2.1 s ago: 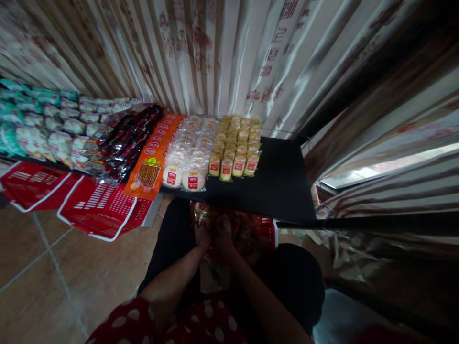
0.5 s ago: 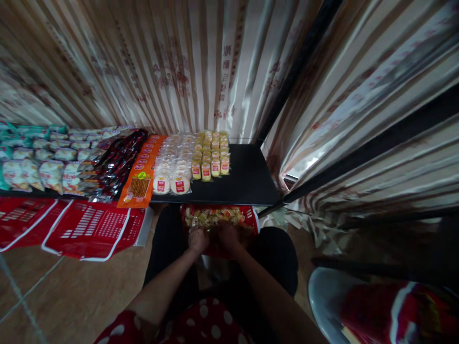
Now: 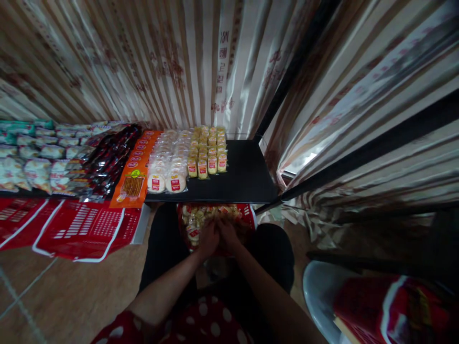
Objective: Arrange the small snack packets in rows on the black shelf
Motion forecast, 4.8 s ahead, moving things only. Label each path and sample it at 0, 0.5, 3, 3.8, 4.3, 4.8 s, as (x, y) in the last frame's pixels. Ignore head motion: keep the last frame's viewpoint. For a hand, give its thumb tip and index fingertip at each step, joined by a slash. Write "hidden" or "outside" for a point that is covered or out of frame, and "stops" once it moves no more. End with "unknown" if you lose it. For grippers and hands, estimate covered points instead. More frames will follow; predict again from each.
small yellow snack packet with red label: hidden (226, 233) (230, 135) stops

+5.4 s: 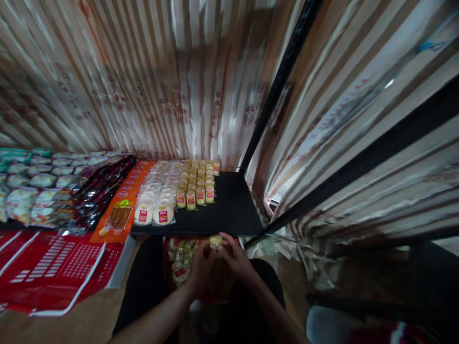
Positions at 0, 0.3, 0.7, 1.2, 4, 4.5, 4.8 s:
small yellow snack packet with red label: (216, 242) (218, 225) (226, 201) (230, 199) (222, 169) stops
left hand: (214, 251)/(215, 245) (219, 229)/(218, 225) (225, 207)/(224, 201) (228, 198)/(224, 192) (234, 229)/(232, 214) unknown
right hand: (220, 248)/(217, 236) (222, 236)/(222, 228) (228, 207)/(229, 203) (239, 206)/(235, 199) (234, 213)/(231, 208) (217, 249)/(217, 244) (215, 253)/(215, 250)

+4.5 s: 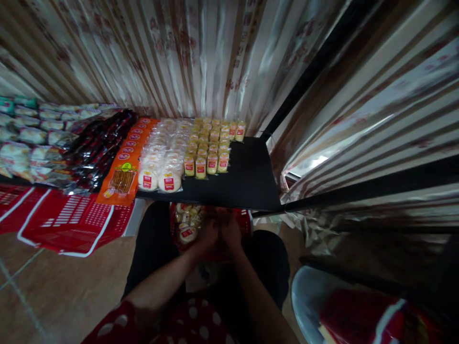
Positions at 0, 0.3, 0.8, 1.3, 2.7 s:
small yellow snack packet with red label: hidden hidden (215, 222) (223, 221) (258, 133)
right hand: (225, 217)/(226, 212) (223, 220)/(223, 216) (227, 226)/(224, 214) (229, 225)/(231, 210) (258, 139)/(262, 136)

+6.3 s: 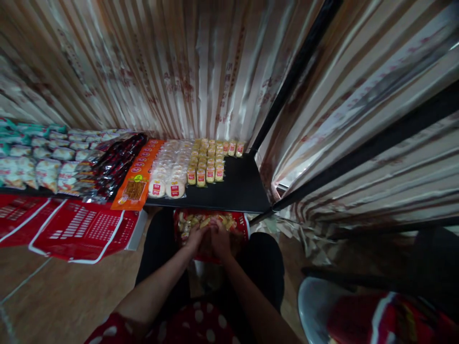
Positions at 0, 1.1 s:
small yellow snack packet with red label: (211, 223) (231, 200)
right hand: (214, 226)/(210, 218) (233, 207)/(234, 202)

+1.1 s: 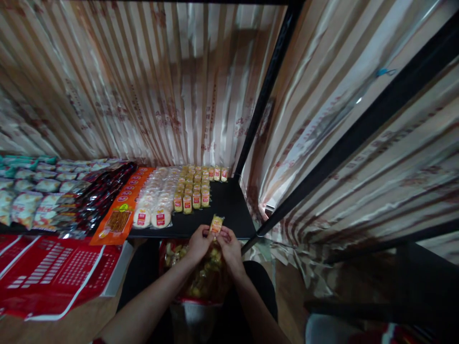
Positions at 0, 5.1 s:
small yellow snack packet with red label: (216, 226) (212, 178)
left hand: (214, 233)/(212, 230) (201, 264)/(203, 255)
right hand: (217, 234)/(219, 228) (210, 259)/(210, 253)

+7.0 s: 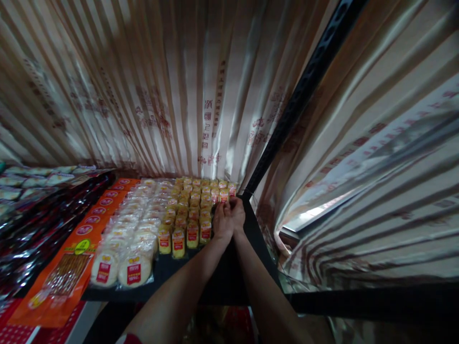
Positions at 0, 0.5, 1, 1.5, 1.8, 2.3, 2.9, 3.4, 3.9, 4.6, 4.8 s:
small yellow snack packet with red label: hidden hidden hidden hidden hidden hidden hidden (206, 343) (222, 320) (240, 232) (242, 208)
left hand: (226, 208)/(224, 203) (236, 210)/(236, 201) (239, 212)/(240, 203) (234, 257)/(238, 249) outside/(225, 332) outside outside outside/(206, 329) (210, 323)/(214, 305) (243, 261)/(242, 239) (240, 235)/(235, 222)
right hand: (228, 204)/(231, 199) (222, 211)/(219, 203) (228, 212)/(224, 204) (231, 255)/(227, 244) (223, 336)/(213, 315) outside outside/(206, 342) outside/(216, 318) (230, 333)/(236, 295) (242, 238)/(241, 231) (245, 215)/(250, 211)

